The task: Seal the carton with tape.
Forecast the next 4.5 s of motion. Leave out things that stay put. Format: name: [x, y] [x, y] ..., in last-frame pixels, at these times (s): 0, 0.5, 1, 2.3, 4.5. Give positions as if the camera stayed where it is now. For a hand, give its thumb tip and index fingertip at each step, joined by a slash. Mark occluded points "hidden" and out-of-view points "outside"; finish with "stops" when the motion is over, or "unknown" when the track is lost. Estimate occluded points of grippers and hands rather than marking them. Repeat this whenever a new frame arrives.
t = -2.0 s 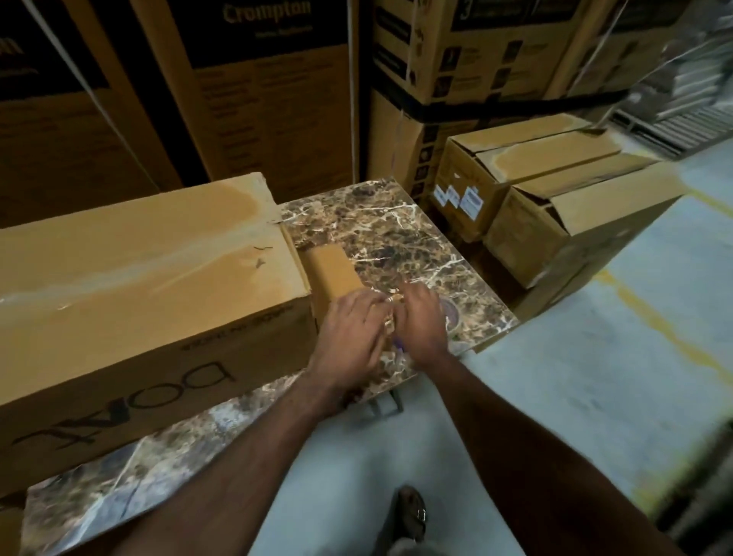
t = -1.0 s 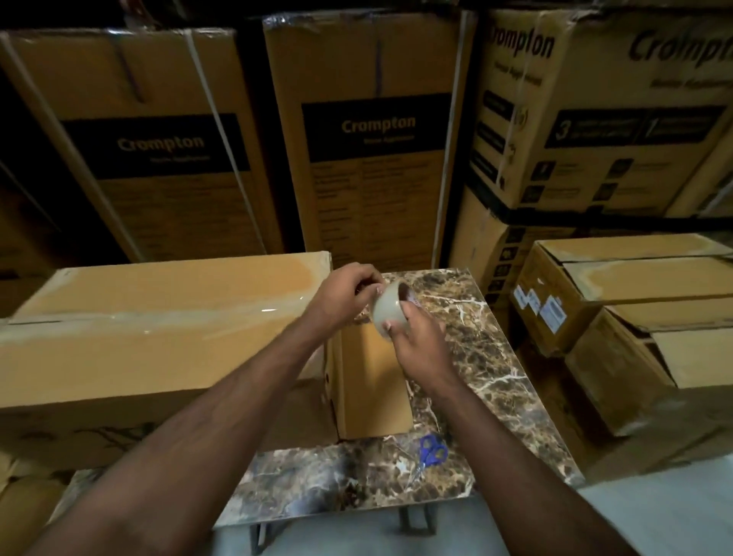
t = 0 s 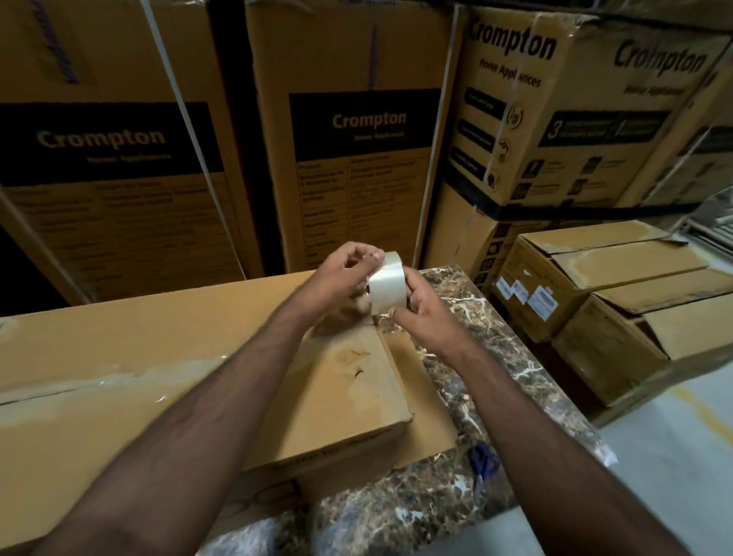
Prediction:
roll of clear packing tape: [386, 283] [381, 294] [387, 292] [377, 294] [367, 303]
left hand: [384, 255]/[381, 256] [384, 279]/[381, 262] [381, 278]/[382, 251] [363, 252]/[359, 265] [342, 260]/[340, 273]
right hand: [389, 315]/[384, 272] [389, 314]/[383, 290] [391, 318]/[384, 298] [377, 308]/[379, 283] [367, 316]/[360, 302]

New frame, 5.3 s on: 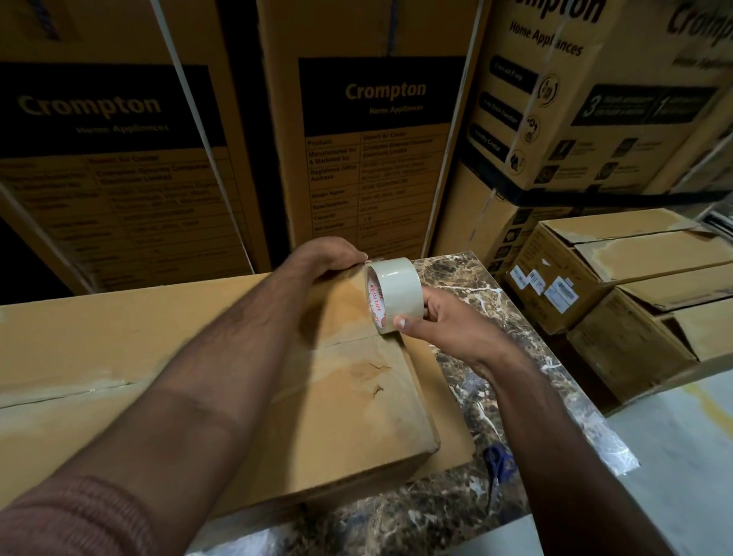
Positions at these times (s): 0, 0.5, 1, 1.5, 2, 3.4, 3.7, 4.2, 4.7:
roll of clear packing tape: [394, 296] [392, 289] [390, 288] [411, 338] [410, 348] [468, 468] [476, 554] [452, 541] [450, 545]
left hand: [368, 253]/[363, 266] [367, 261]/[360, 265] [369, 262]/[358, 274] [369, 254]/[364, 251] [383, 289]/[366, 267] [394, 350]/[382, 321] [395, 351]/[370, 330] [438, 410]/[385, 357] [432, 456]/[410, 374]
right hand: [395, 322]/[385, 300] [394, 312]/[386, 292] [391, 309]/[384, 290] [413, 333]/[402, 315] [400, 356]/[400, 335] [463, 438]/[454, 438] [464, 503]/[461, 511] [450, 502]/[454, 525] [442, 505]/[444, 513]

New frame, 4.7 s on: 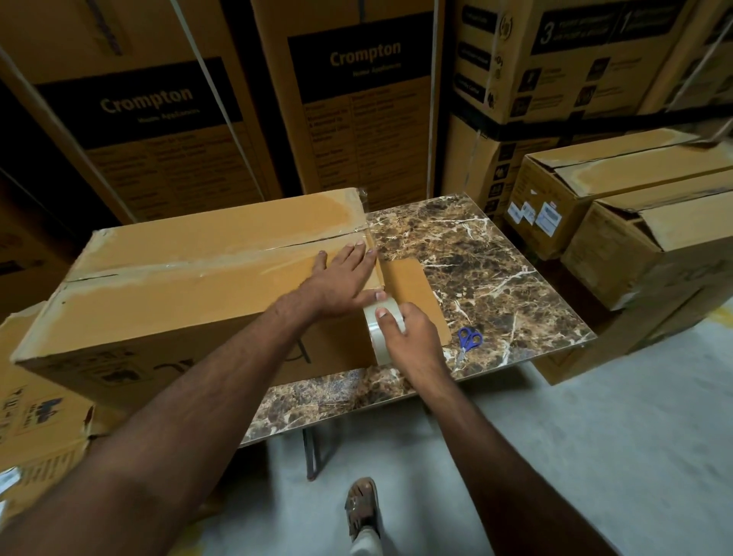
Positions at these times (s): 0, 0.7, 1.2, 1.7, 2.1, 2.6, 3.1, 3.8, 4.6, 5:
roll of clear packing tape: [385, 330] [403, 309] [388, 299] [391, 306] [392, 298] [386, 302] [389, 296] [391, 308] stops
blue-handled scissors: [467, 340] [467, 340] [467, 340] [467, 340] [467, 340] [463, 348] [456, 354] [440, 281] [415, 275] [412, 275]
left hand: [382, 292]/[371, 247] [391, 249]/[377, 213] [384, 260]/[374, 213] [383, 278]/[378, 234] [386, 273]/[374, 219] [436, 323]/[436, 296] [419, 314]/[413, 298] [378, 286]/[372, 288] [380, 284]/[384, 289] [379, 284]/[382, 288]
right hand: [380, 308]/[387, 321] [399, 299]/[402, 305] [385, 287]/[390, 298] [384, 291]/[390, 299] [387, 284]/[387, 295] [481, 349]/[456, 341] [479, 354]/[460, 340] [452, 288]/[439, 278] [428, 273]/[414, 276] [426, 272]/[416, 275]

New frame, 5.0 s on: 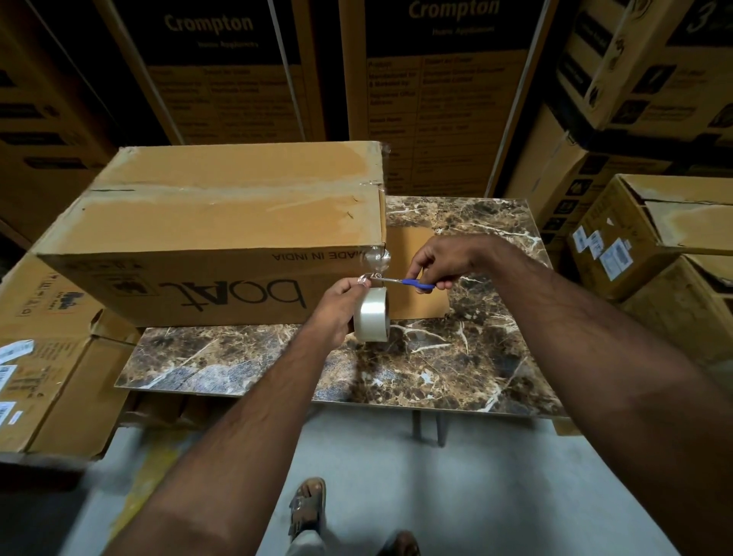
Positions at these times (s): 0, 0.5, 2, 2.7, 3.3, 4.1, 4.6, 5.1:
roll of clear packing tape: [371, 314] [371, 315] [430, 335] [429, 318] [426, 307] [431, 270] [374, 162] [319, 138]
blue-handled scissors: [410, 283] [408, 285] [448, 294] [443, 282] [435, 280] [476, 222] [386, 162] [343, 159]
left hand: [368, 283]/[371, 288] [369, 282]/[372, 287] [434, 304]/[436, 308] [421, 294]/[423, 293] [420, 291]/[418, 291] [409, 240]/[431, 242] [401, 130]/[395, 156] [342, 148]/[341, 152]
right hand: [424, 285]/[413, 285] [420, 288]/[405, 286] [443, 312]/[446, 289] [443, 298]/[444, 272] [438, 297]/[437, 273] [471, 243]/[483, 206] [390, 178]/[394, 162] [358, 237]/[383, 215]

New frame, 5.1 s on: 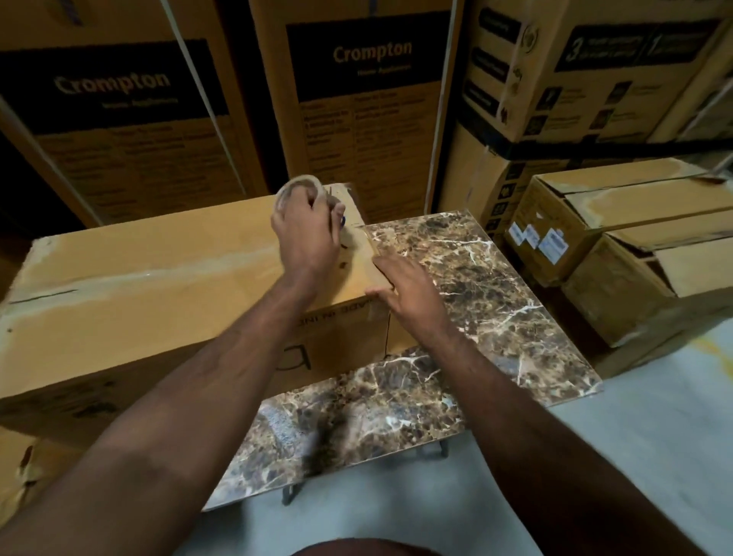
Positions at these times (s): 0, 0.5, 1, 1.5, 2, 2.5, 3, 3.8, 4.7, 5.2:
roll of clear packing tape: [300, 197] [303, 213] [308, 214] [306, 206] [308, 216] [313, 215] [308, 215] [311, 222] [309, 211] [311, 214]
blue-handled scissors: [339, 216] [339, 224] [342, 227] [340, 218] [339, 231] [342, 231] [336, 232] stops
left hand: [332, 204]/[325, 207] [339, 228]/[335, 222] [342, 230]/[336, 226] [338, 218]/[336, 220] [336, 230]/[336, 231] [339, 228]/[336, 230] [333, 232]/[329, 233] [336, 238]/[331, 239] [333, 229]/[329, 230] [335, 229]/[332, 227]
right hand: [363, 288]/[377, 259] [363, 309]/[380, 255] [367, 277]/[402, 240] [392, 252]/[391, 251] [433, 249]/[393, 252] [425, 263]/[402, 268] [388, 266]/[382, 261] [363, 235]/[357, 229] [327, 187]/[323, 187] [359, 200]/[350, 190]

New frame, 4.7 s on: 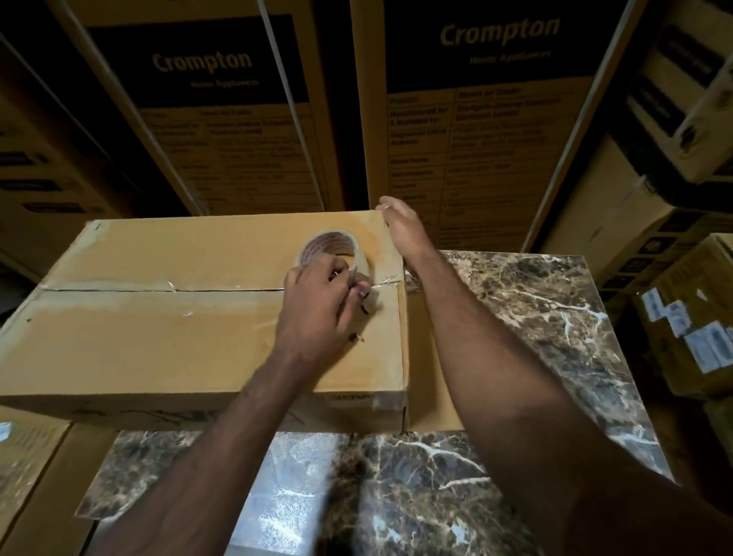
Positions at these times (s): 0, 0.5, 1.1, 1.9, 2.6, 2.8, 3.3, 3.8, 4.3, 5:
brown boAt cardboard carton: [218, 315] [218, 315] [218, 315] [218, 315] [249, 309] [276, 324] [363, 383] [379, 373] [361, 377] [383, 355]
roll of clear packing tape: [332, 254] [334, 258] [330, 251] [341, 261] [279, 284] [244, 327] [234, 441] [249, 430] [208, 381] [209, 379]
blue-handled scissors: [360, 290] [361, 292] [357, 285] [371, 300] [341, 368] [330, 393] [295, 473] [321, 458] [269, 413] hidden
left hand: [355, 286]/[356, 280] [359, 285]/[360, 276] [355, 280]/[353, 277] [363, 288]/[362, 280] [313, 321]/[305, 305] [282, 360]/[282, 338] [286, 496]/[289, 448] [311, 483]/[305, 443] [263, 441]/[254, 405] [247, 412]/[251, 385]
right hand: [380, 210]/[379, 206] [414, 237]/[407, 220] [383, 200]/[384, 207] [388, 342]/[376, 305] [344, 415]/[370, 364] [312, 466]/[357, 415] [341, 515]/[373, 471] [375, 504]/[433, 440] [288, 551]/[310, 537] [221, 542]/[265, 488]

